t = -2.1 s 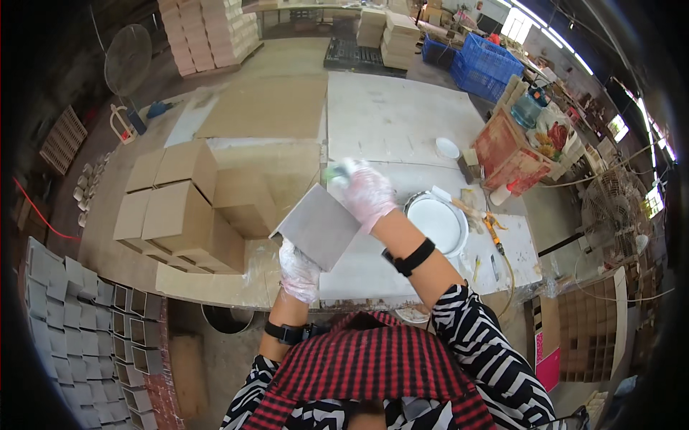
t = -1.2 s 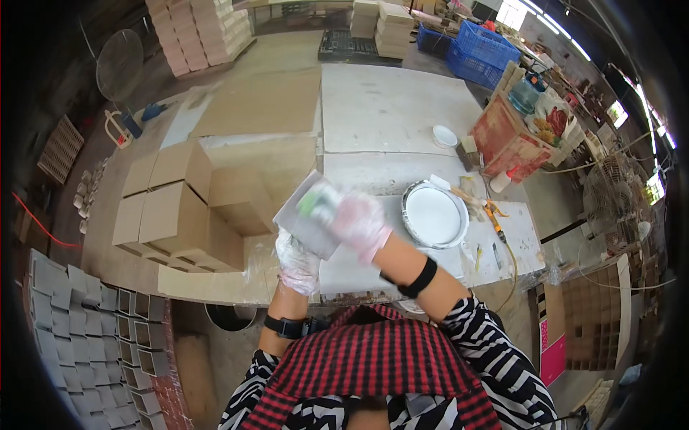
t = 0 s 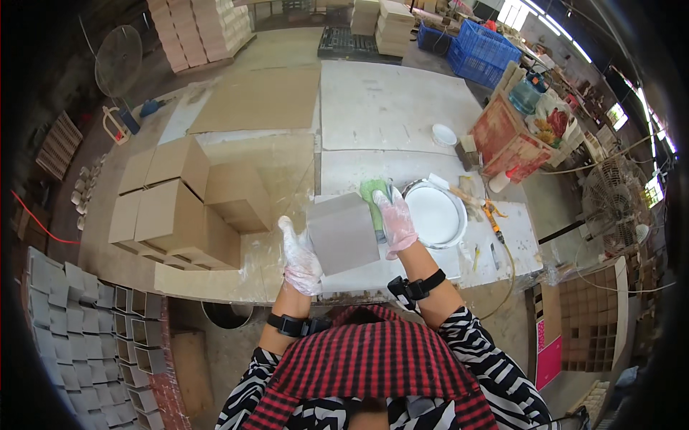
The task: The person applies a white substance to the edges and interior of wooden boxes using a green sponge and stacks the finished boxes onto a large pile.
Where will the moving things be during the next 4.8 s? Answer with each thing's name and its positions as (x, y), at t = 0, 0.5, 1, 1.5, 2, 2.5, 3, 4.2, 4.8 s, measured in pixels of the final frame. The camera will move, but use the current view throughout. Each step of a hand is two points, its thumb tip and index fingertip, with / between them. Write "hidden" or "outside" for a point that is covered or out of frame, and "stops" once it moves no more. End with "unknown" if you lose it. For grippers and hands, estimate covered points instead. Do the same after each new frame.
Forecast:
green sponge: (372, 198) (374, 197) (370, 196) (356, 198) (308, 226) (284, 226) (378, 170) (352, 182) (342, 167)
white-painted wooden box: (342, 232) (342, 231) (328, 210) (321, 214) (318, 204) (334, 199) (336, 208) (328, 214) (336, 223)
left hand: (285, 219)/(326, 210) (315, 218)/(333, 207) (303, 207)/(322, 193) (300, 208)/(320, 195) (305, 215)/(319, 204) (339, 222)/(327, 214) (298, 211)/(322, 196) (310, 206)/(322, 193) (299, 216)/(334, 196)
right hand: (376, 194)/(383, 186) (379, 200)/(384, 187) (364, 211)/(367, 187) (347, 218)/(346, 200) (319, 236)/(315, 225) (292, 233)/(293, 220) (382, 163)/(389, 154) (351, 187)/(357, 175) (341, 173)/(346, 162)

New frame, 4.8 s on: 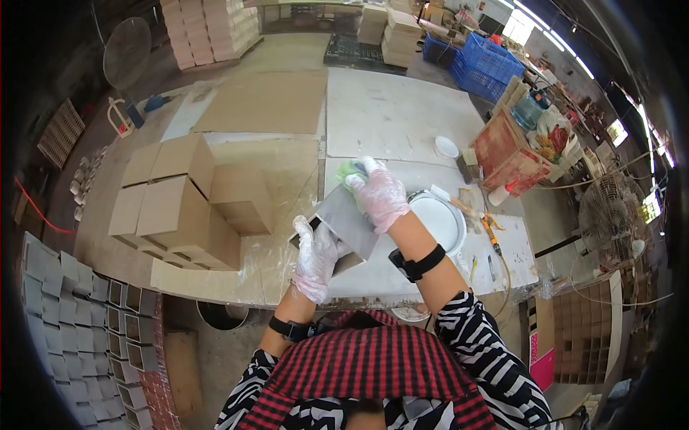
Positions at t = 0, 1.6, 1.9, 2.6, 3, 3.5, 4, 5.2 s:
green sponge: (349, 173) (393, 175) (386, 196) (391, 198) (298, 232) (259, 213) (284, 223) (130, 365)
white-painted wooden box: (340, 228) (337, 223) (333, 232) (308, 218) (287, 237) (278, 253) (260, 268) (171, 381)
left hand: (305, 219)/(340, 202) (298, 222)/(317, 213) (289, 221)/(317, 209) (292, 226)/(305, 209) (272, 224)/(290, 207) (262, 245)/(276, 229) (248, 276)/(253, 255) (178, 389)/(163, 366)
right hand: (348, 178)/(353, 168) (398, 173)/(401, 162) (394, 190)/(386, 185) (399, 190)/(396, 184) (314, 236)/(311, 214) (278, 224)/(269, 207) (291, 242)/(291, 220) (136, 366)/(122, 352)

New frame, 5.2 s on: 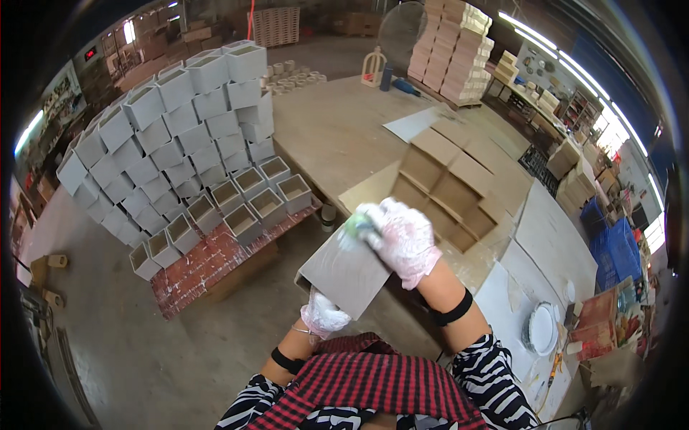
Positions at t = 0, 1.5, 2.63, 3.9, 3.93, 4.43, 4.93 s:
green sponge: (358, 226) (254, 181) (240, 177) (327, 243) (329, 243) (364, 273) (348, 254)
white-painted wooden box: (344, 273) (251, 212) (245, 216) (216, 252) (215, 253) (218, 248) (219, 242)
left hand: (350, 284)/(351, 256) (249, 207)/(253, 196) (231, 214)/(242, 200) (215, 232)/(221, 234) (214, 233)/(220, 236) (215, 245)/(219, 247) (207, 238)/(211, 239)
right hand: (366, 233)/(367, 211) (256, 189)/(256, 175) (242, 186)/(243, 175) (327, 242)/(333, 244) (330, 241)/(336, 245) (363, 270)/(367, 265) (346, 252)/(350, 246)

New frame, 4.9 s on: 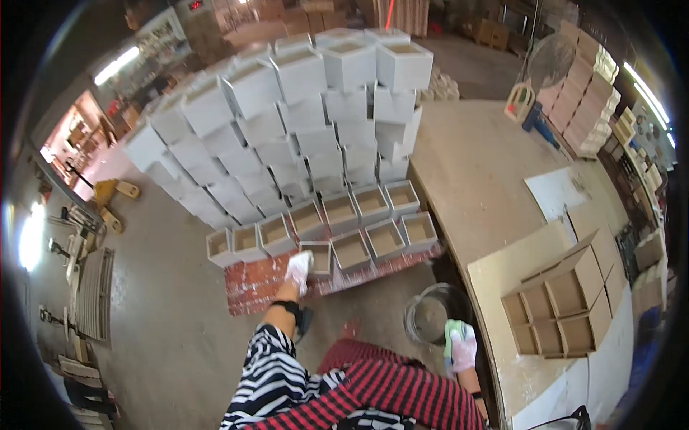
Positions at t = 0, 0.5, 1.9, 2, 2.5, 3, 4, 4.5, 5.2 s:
green sponge: (453, 333) (424, 317) (437, 281) (437, 279) (433, 269) (434, 272) (436, 301) (434, 316) (426, 288)
white-painted wooden box: (315, 259) (320, 274) (387, 3) (393, 7) (390, 26) (393, 29) hidden hidden (392, 14)
white-painted wooden box: (384, 241) (384, 241) (384, 241) (384, 241) (384, 241) (384, 241) (384, 241) (384, 241) (354, 140)
white-painted wooden box: (351, 252) (351, 252) (351, 252) (351, 252) (351, 252) (351, 252) (351, 252) (351, 252) (290, 156)
left hand: (304, 251)/(308, 253) (314, 259)/(317, 262) outside/(392, 11) (400, 0)/(395, 14) (390, 19)/(385, 25) (398, 17)/(393, 23) (356, 230)/(358, 231) (375, 244)/(365, 254) (298, 157)/(300, 152)
right hand: (453, 333)/(458, 325) (424, 316)/(430, 311) (434, 278)/(439, 278) (436, 275)/(440, 277) (432, 265)/(437, 270) (433, 269)/(439, 272) (436, 296)/(441, 295) (434, 314)/(439, 311) (432, 283)/(436, 279)

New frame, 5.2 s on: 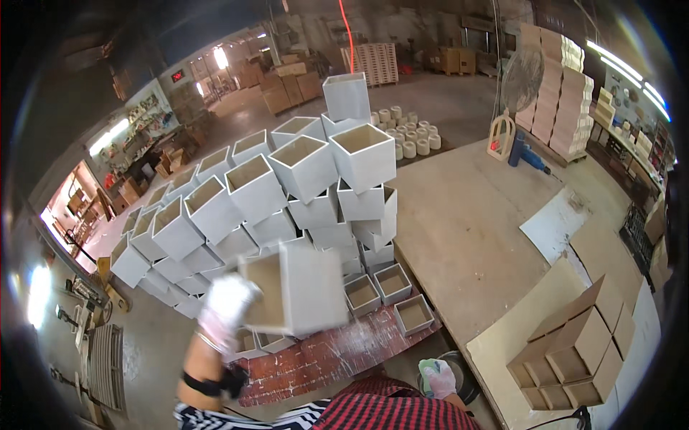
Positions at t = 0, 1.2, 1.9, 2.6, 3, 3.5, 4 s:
green sponge: (428, 370) (423, 344) (420, 341) (419, 340) (417, 338) (414, 337) (419, 345)
white-painted wooden box: (309, 288) (298, 104) (305, 103) (299, 105) stops
white-painted wooden box: (262, 290) (261, 113) (278, 113) (279, 119) (277, 120) (274, 122) (254, 125)
left hand: (269, 291)/(271, 285) (283, 104)/(281, 102) (295, 98)/(292, 100) (281, 103)/(280, 104) (287, 104)/(284, 106) (280, 108)/(283, 105) (280, 72)/(282, 72)
right hand: (434, 365)/(440, 359) (419, 342)/(422, 341) (419, 339)/(418, 348) (417, 339)/(416, 346) (415, 338)/(413, 343) (413, 336)/(409, 342) (422, 339)/(430, 338)

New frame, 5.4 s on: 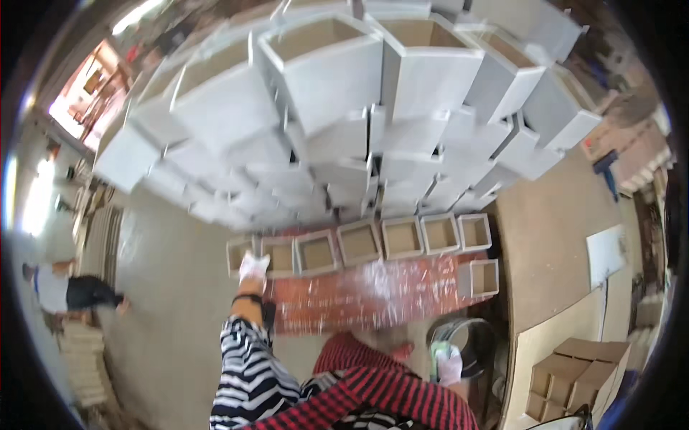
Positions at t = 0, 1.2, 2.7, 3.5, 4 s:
green sponge: (439, 353) (415, 293) hidden hidden hidden
white-painted wooden box: (278, 257) outside outside stops
white-painted wooden box: (241, 255) (127, 50) outside outside outside
left hand: (267, 257)/(254, 254) (116, 19)/(124, 14) outside outside outside
right hand: (438, 351)/(444, 346) (413, 294)/(420, 286) unknown

